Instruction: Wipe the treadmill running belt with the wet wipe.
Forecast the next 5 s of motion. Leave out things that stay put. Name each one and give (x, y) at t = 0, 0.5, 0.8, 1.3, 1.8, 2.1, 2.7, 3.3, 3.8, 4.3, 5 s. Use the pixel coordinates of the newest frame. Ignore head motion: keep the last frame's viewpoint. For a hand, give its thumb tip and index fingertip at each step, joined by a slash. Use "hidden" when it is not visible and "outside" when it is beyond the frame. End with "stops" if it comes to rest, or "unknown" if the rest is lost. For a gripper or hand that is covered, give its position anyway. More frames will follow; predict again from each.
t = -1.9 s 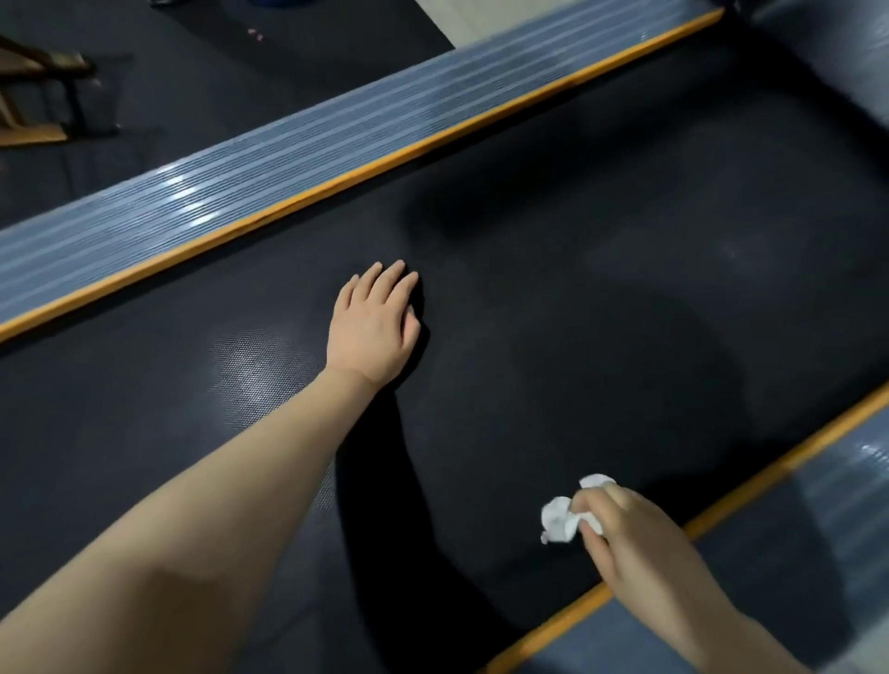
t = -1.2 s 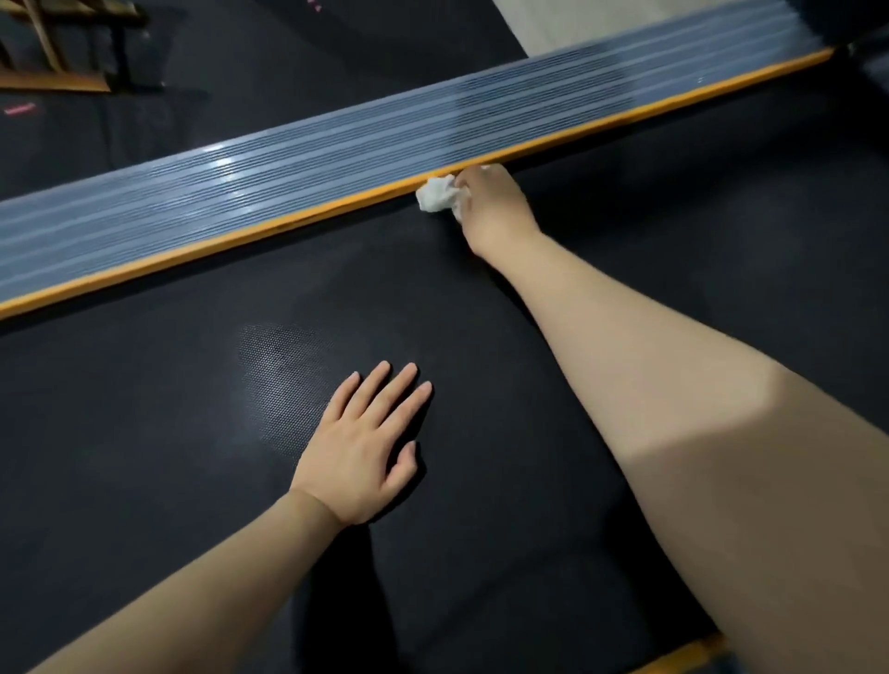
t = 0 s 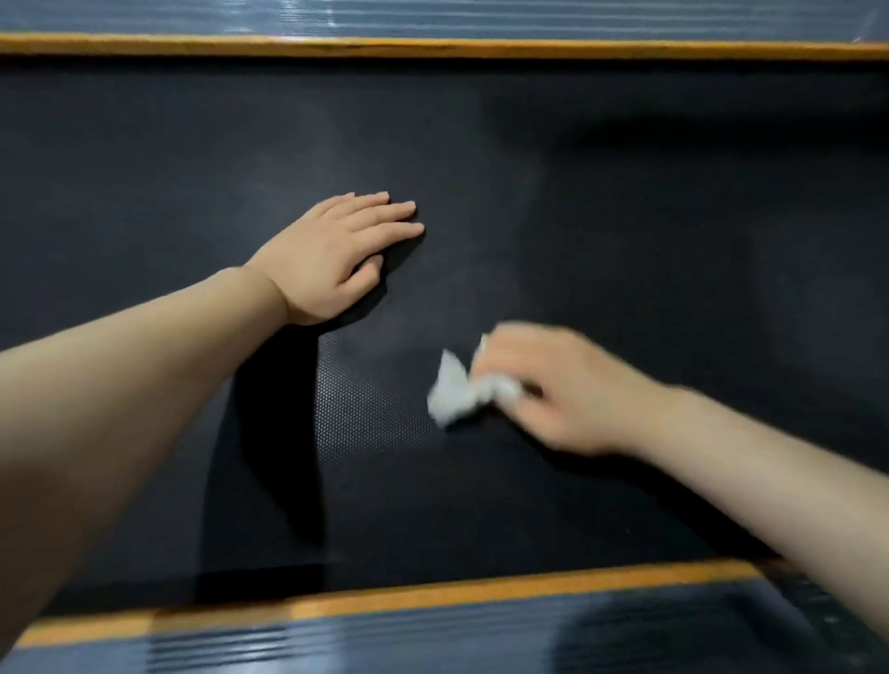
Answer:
crumpled white wet wipe: (467, 389) (508, 182) (490, 536) (411, 277) (440, 70) (455, 526) (383, 569) (318, 272) (370, 64) (261, 370) (282, 112)
left hand: (377, 261)/(413, 232) (331, 285)/(326, 235) (335, 308)/(331, 249) (329, 300)/(330, 249) (321, 299)/(327, 249) (318, 302)/(326, 253) (274, 293)/(265, 249) (275, 289)/(272, 248) (204, 327)/(210, 267) (190, 315)/(197, 264) (181, 313)/(193, 265)
right hand: (492, 379)/(481, 383) (535, 187)/(534, 185) (532, 544)/(512, 538) (451, 282)/(439, 284) (467, 80)/(470, 78) (483, 495)/(482, 497) (421, 530)/(421, 531) (350, 269)/(352, 270) (386, 80)/(400, 68) (283, 364)/(296, 361) (285, 131)/(297, 105)

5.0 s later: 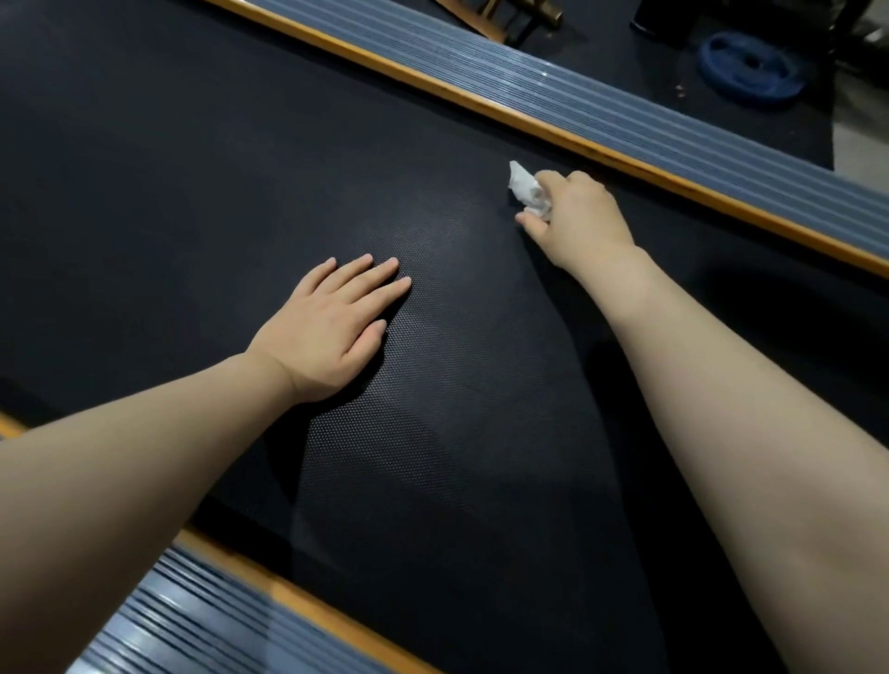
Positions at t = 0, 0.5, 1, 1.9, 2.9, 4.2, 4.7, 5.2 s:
crumpled white wet wipe: (529, 190) (361, 519) (429, 345) (341, 536) (446, 202) (480, 124) (342, 189) (195, 428)
left hand: (381, 319)/(403, 281) (371, 322)/(401, 281) (365, 329)/(400, 282) (337, 300)/(362, 259) (297, 285)/(346, 243) (269, 242)/(302, 209) (264, 242)/(298, 214) (251, 246)/(289, 213)
right hand: (524, 207)/(542, 188) (396, 510)/(403, 515) (464, 343)/(463, 344) (385, 509)/(391, 516) (469, 218)/(476, 214) (486, 143)/(497, 140) (343, 195)/(348, 208) (215, 455)/(204, 455)

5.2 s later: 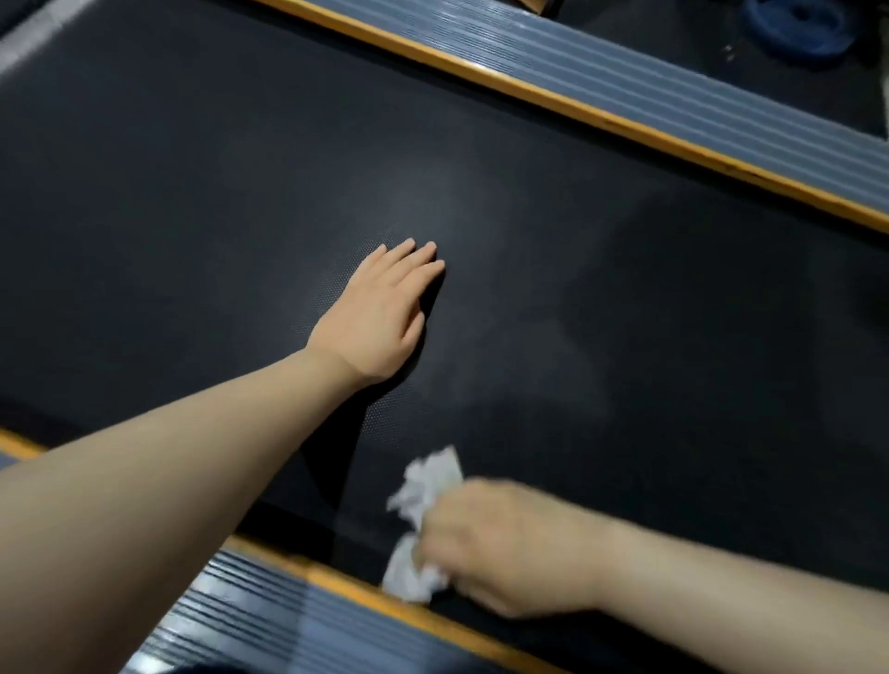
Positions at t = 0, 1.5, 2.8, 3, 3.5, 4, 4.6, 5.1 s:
crumpled white wet wipe: (420, 521) (380, 434) (373, 546) (363, 428) (362, 401) (456, 125) (472, 109) (334, 285)
left hand: (408, 310)/(432, 266) (319, 304)/(338, 259) (317, 302)/(338, 257) (317, 303)/(338, 257) (315, 302)/(336, 258) (315, 302)/(336, 256) (303, 308)/(335, 259) (280, 292)/(312, 254)
right hand: (450, 549)/(440, 550) (376, 492)/(382, 464) (398, 561)/(379, 554) (384, 410)/(388, 422) (393, 397)/(383, 410) (467, 114)/(470, 117) (481, 98)/(488, 107) (348, 284)/(343, 293)

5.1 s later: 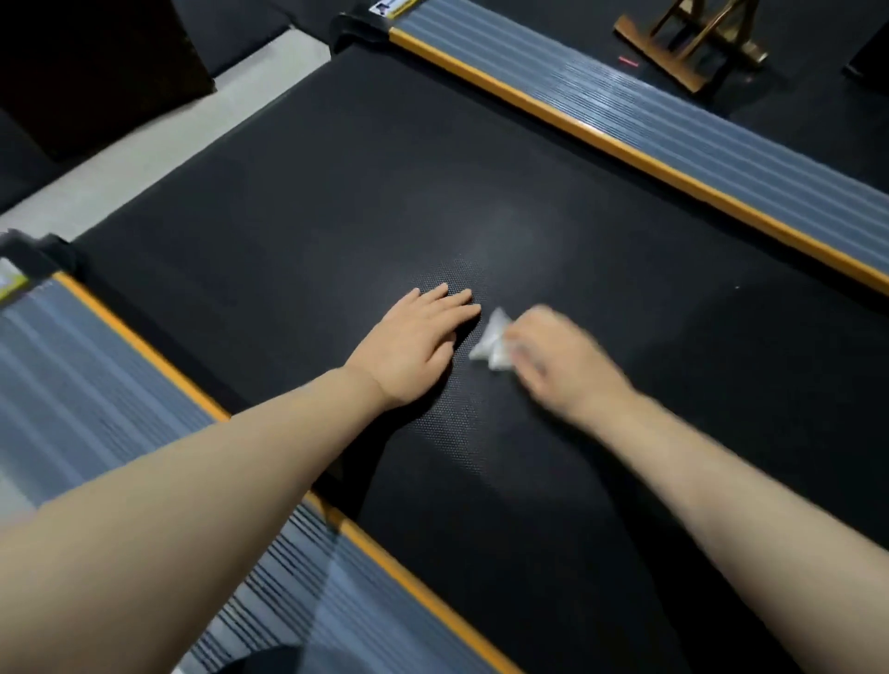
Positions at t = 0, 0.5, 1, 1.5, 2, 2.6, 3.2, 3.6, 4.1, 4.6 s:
crumpled white wet wipe: (493, 342) (410, 448) (429, 430) (524, 260) (460, 364) (471, 375) (625, 184) (593, 164) (564, 170) (568, 158)
left hand: (441, 335)/(471, 306) (394, 321)/(406, 285) (389, 321)/(404, 284) (388, 319)/(405, 283) (387, 320)/(404, 283) (394, 336)/(423, 297) stops
right hand: (507, 345)/(498, 349) (426, 442)/(431, 446) (456, 428)/(442, 428) (549, 264)/(542, 270) (471, 375)/(471, 375) (484, 376)/(488, 381) (640, 172)/(645, 184) (612, 158)/(619, 169) (579, 169)/(585, 147) (589, 170)/(595, 168)

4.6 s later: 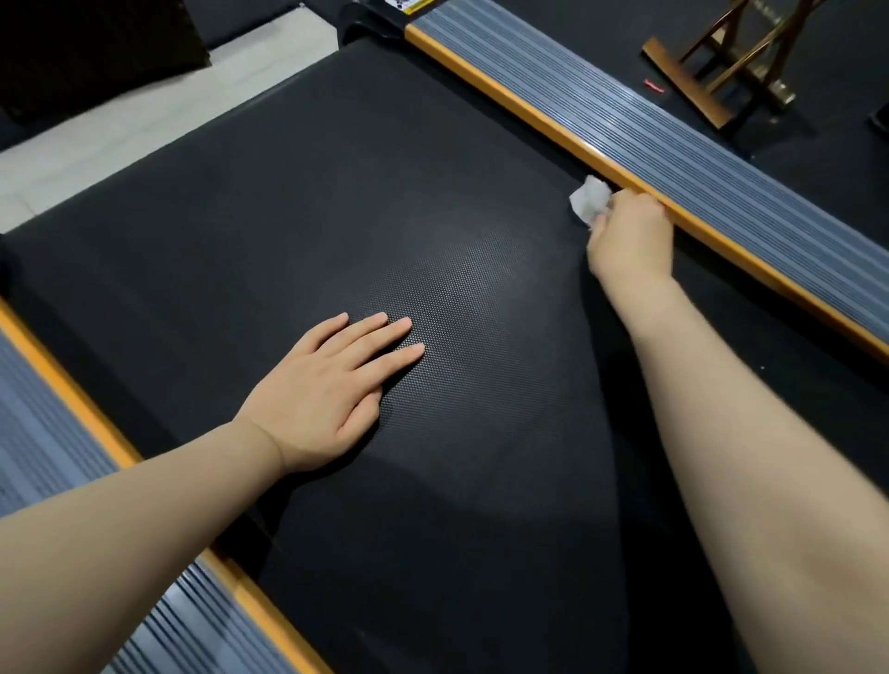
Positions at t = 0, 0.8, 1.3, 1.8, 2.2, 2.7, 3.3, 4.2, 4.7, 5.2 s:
crumpled white wet wipe: (590, 200) (428, 349) (414, 423) (402, 417) (254, 527) (267, 420) (448, 264) (520, 210) (556, 189) (586, 178)
left hand: (373, 389)/(413, 346) (352, 361)/(364, 316) (339, 351)/(367, 309) (248, 362)/(262, 300) (213, 369)/(256, 315) (219, 362)/(256, 312) (224, 364)/(258, 313) (328, 299)/(354, 261) stops
right hand: (613, 217)/(619, 215) (447, 358)/(457, 358) (443, 421)/(447, 423) (422, 423)/(432, 429) (284, 544)/(289, 541) (309, 420)/(322, 419) (460, 270)/(481, 277) (528, 211)/(546, 221) (565, 193)/(579, 207) (595, 191)/(608, 191)

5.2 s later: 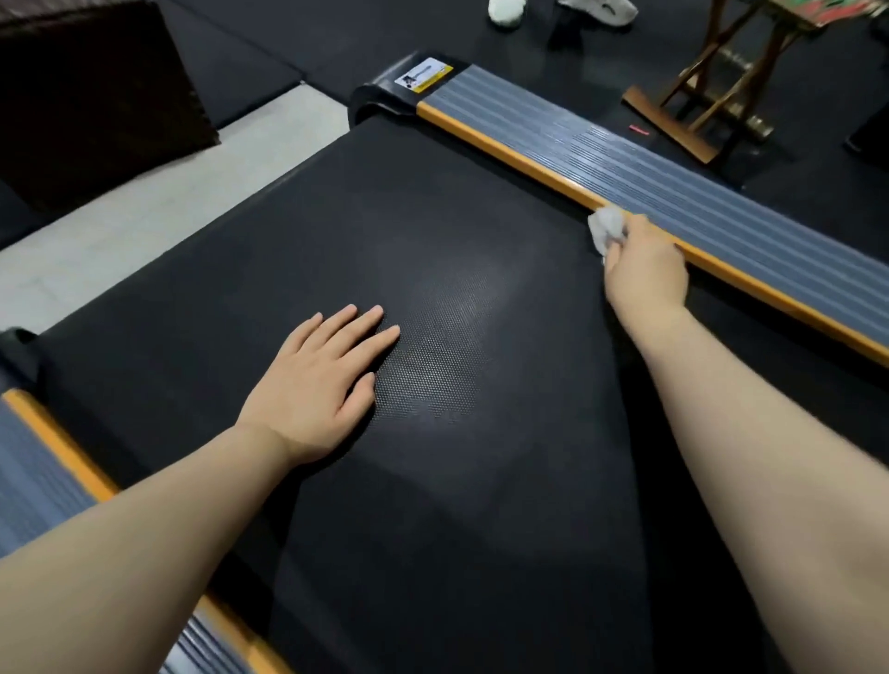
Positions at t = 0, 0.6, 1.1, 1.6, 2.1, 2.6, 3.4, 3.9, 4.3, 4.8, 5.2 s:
crumpled white wet wipe: (607, 229) (570, 233) (418, 323) (478, 221) (550, 202) (512, 247) (302, 409) (327, 357) (290, 325) (308, 296) (281, 329)
left hand: (367, 373)/(391, 330) (364, 371)/(387, 330) (366, 373)/(389, 333) (360, 367)/(374, 322) (361, 367)/(373, 323) (293, 381)/(323, 338) (178, 431)/(227, 382) (161, 428)/(217, 380) (62, 392)/(129, 340) (56, 391)/(126, 345) (59, 391)/(125, 350)
right hand: (618, 241)/(630, 240) (593, 252)/(599, 252) (455, 319)/(441, 316) (506, 234)/(499, 233) (574, 207)/(578, 206) (525, 263)/(532, 256) (340, 429)/(342, 416) (353, 372)/(362, 362) (316, 339)/(334, 335) (322, 302)/(341, 308) (290, 346)/(308, 349)

